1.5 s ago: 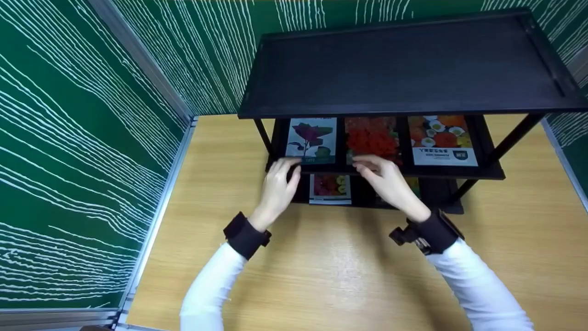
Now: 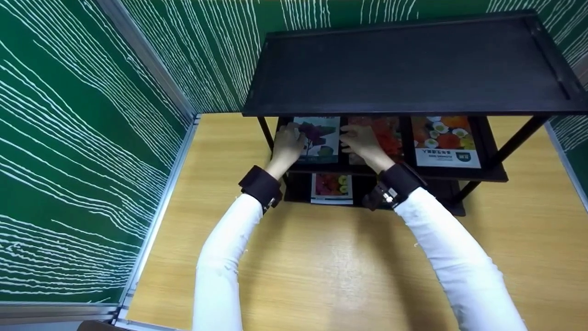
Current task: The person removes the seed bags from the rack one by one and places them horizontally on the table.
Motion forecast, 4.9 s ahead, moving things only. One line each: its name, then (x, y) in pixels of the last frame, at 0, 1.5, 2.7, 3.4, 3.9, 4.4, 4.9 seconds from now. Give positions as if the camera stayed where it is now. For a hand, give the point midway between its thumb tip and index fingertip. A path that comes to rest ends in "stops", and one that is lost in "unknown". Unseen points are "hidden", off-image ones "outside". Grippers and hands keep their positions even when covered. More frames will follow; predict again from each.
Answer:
purple leaf seed bag: (317, 135) (323, 138) (324, 167) (320, 191) (319, 207) (317, 217) (314, 223)
left hand: (312, 128) (312, 133) (310, 160) (305, 184) (304, 201) (304, 211) (301, 217)
right hand: (353, 131) (363, 139) (364, 167) (360, 193) (358, 210) (354, 220) (349, 226)

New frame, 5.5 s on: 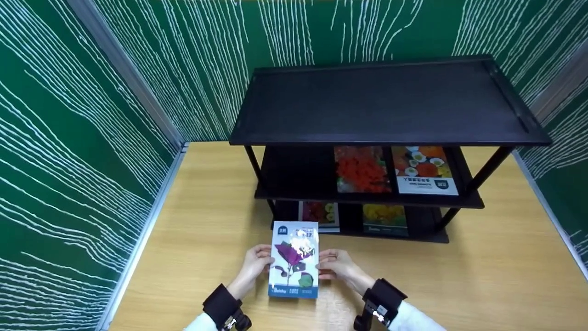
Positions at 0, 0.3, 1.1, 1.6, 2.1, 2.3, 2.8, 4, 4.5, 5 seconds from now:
left hand: (285, 252) (284, 255) (283, 260) (281, 260) (280, 261) (281, 259) (297, 246) (337, 176) (348, 161) (353, 159)
right hand: (329, 260) (327, 262) (324, 269) (324, 269) (324, 269) (324, 269) (329, 256) (389, 172) (399, 154) (399, 152)

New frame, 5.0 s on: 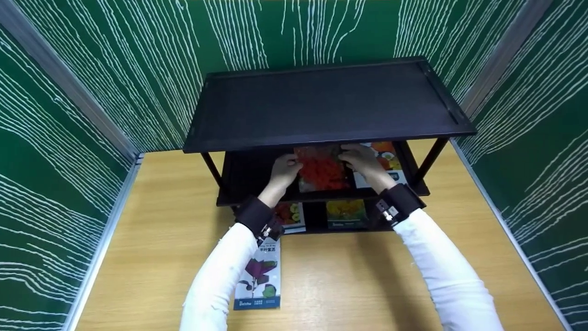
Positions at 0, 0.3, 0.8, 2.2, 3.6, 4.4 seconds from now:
red flower seed bag: (321, 167) (322, 166) (320, 167) (316, 173) (313, 188) (311, 203)
left hand: (312, 158) (310, 157) (305, 162) (302, 165) (298, 183) (294, 198)
right hand: (354, 148) (352, 148) (357, 150) (353, 159) (352, 178) (349, 193)

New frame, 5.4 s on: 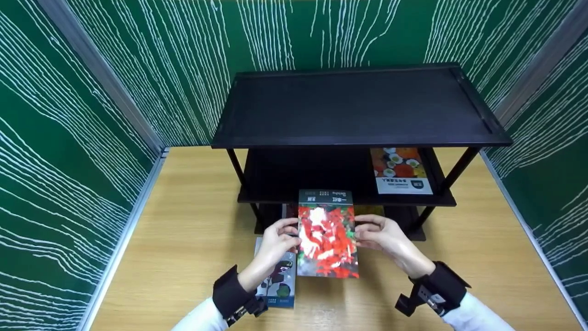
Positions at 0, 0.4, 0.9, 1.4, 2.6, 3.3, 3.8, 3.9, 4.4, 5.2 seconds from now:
red flower seed bag: (327, 233) (326, 244) (324, 253) (321, 257) (317, 266) (317, 268) stops
left hand: (311, 228) (311, 238) (309, 249) (309, 252) (306, 261) (306, 265) (308, 268) (307, 268) (306, 266) (320, 242)
right hand: (367, 225) (367, 236) (362, 247) (357, 249) (351, 260) (351, 264) (351, 266) (351, 267) (355, 266) (374, 242)

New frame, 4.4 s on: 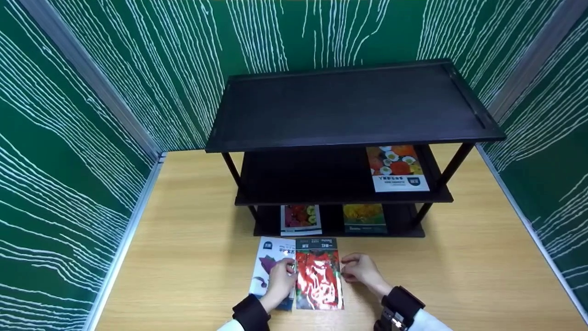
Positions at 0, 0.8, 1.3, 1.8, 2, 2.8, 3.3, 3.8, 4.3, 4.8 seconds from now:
left hand: (306, 266) (319, 243) (331, 224) (347, 203) (354, 196) (375, 169) (381, 163) (382, 166) (374, 166) (372, 168)
right hand: (355, 264) (372, 240) (384, 222) (397, 197) (404, 187) (424, 157) (423, 153) (425, 152) (425, 156) (421, 163)

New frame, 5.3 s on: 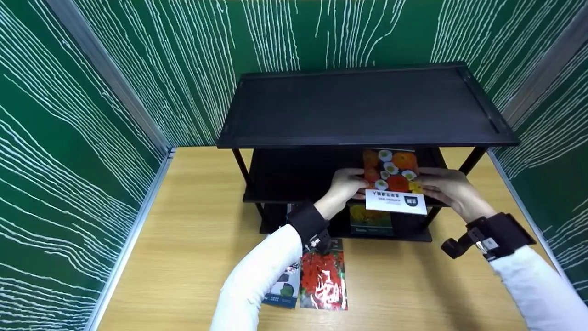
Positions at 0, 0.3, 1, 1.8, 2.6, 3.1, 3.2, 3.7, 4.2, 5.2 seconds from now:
multicolored poppy seed bag: (392, 178) (392, 183) (386, 197) (385, 213) (379, 232) (376, 242) (375, 243) (372, 252) (369, 258) (365, 262)
left hand: (378, 177) (377, 181) (373, 197) (370, 213) (365, 233) (362, 243) (361, 245) (359, 254) (357, 259) (355, 264)
right hand: (426, 173) (430, 178) (426, 194) (423, 210) (417, 230) (414, 240) (413, 241) (410, 252) (404, 256) (398, 261)

